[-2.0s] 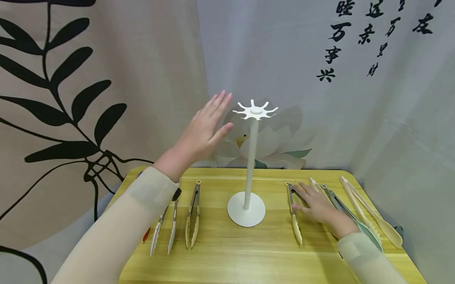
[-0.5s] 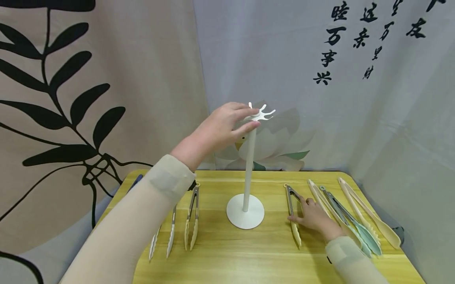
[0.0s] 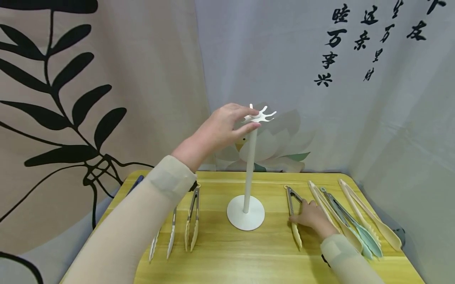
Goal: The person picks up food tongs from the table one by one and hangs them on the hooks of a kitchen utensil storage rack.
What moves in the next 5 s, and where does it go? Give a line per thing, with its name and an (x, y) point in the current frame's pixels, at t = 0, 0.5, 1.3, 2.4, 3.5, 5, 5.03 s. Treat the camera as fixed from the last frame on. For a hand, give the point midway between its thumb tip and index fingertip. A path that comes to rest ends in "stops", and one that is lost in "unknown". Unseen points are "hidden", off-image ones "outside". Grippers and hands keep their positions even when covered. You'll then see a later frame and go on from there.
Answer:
steel tongs with yellow tips: (294, 212) (293, 210) (295, 193) (293, 180) (291, 170) (290, 159) (290, 159)
right hand: (292, 209) (291, 206) (291, 190) (289, 178) (287, 174) (284, 166) (284, 165)

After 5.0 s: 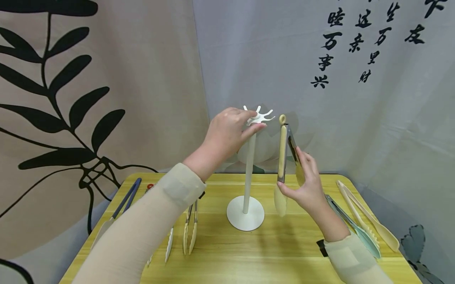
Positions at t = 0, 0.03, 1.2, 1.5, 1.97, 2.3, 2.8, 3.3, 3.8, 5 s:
steel tongs with yellow tips: (288, 160) (288, 160) (284, 156) (282, 155) (280, 156) (277, 157) (276, 157) (273, 158) (270, 157) (262, 155)
right hand: (283, 166) (283, 166) (279, 163) (278, 163) (276, 163) (273, 164) (272, 165) (268, 165) (266, 164) (275, 172)

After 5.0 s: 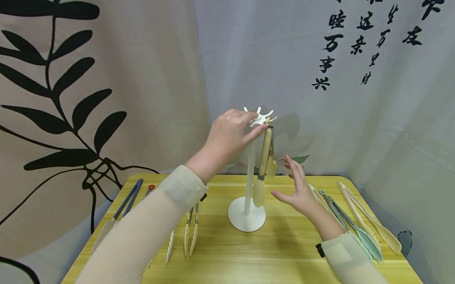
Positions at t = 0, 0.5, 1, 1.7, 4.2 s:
cream plastic tongs: (328, 212) (328, 212) (328, 212) (322, 209) (317, 209)
right hand: (275, 175) (286, 186) (300, 198) (314, 208) (318, 210)

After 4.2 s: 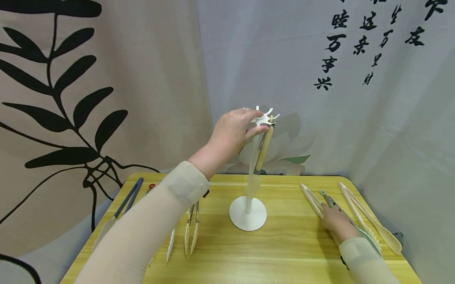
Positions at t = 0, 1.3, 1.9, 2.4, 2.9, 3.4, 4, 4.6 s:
cream plastic tongs: (319, 209) (313, 192) (310, 184) (308, 178) (307, 172) (307, 168) (305, 163) (302, 158)
right hand: (319, 210) (310, 193) (308, 188) (306, 183) (304, 178) (303, 176) (301, 172) (297, 167)

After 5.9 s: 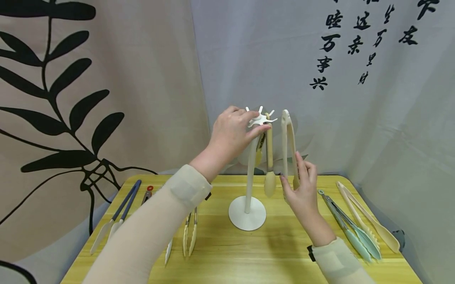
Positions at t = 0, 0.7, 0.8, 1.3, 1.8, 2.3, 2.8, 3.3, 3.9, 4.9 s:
cream plastic tongs: (289, 154) (287, 151) (288, 151) (287, 150) (287, 150) (287, 150) (284, 150) (283, 150) (279, 152) (273, 154)
right hand: (285, 166) (283, 165) (282, 165) (282, 164) (281, 163) (282, 163) (282, 162) (280, 163) (274, 166) (279, 174)

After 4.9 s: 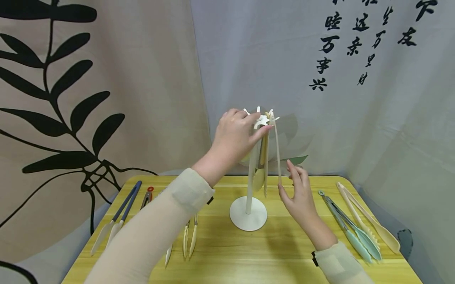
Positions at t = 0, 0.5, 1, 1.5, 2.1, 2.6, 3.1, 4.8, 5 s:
teal and steel tongs: (347, 224) (347, 224) (347, 224) (347, 224) (347, 224) (338, 215) (339, 215) (336, 216) (336, 211)
right hand: (279, 174) (288, 184) (302, 188) (316, 191) (326, 203) (330, 210) (331, 212) (337, 214) (337, 210)

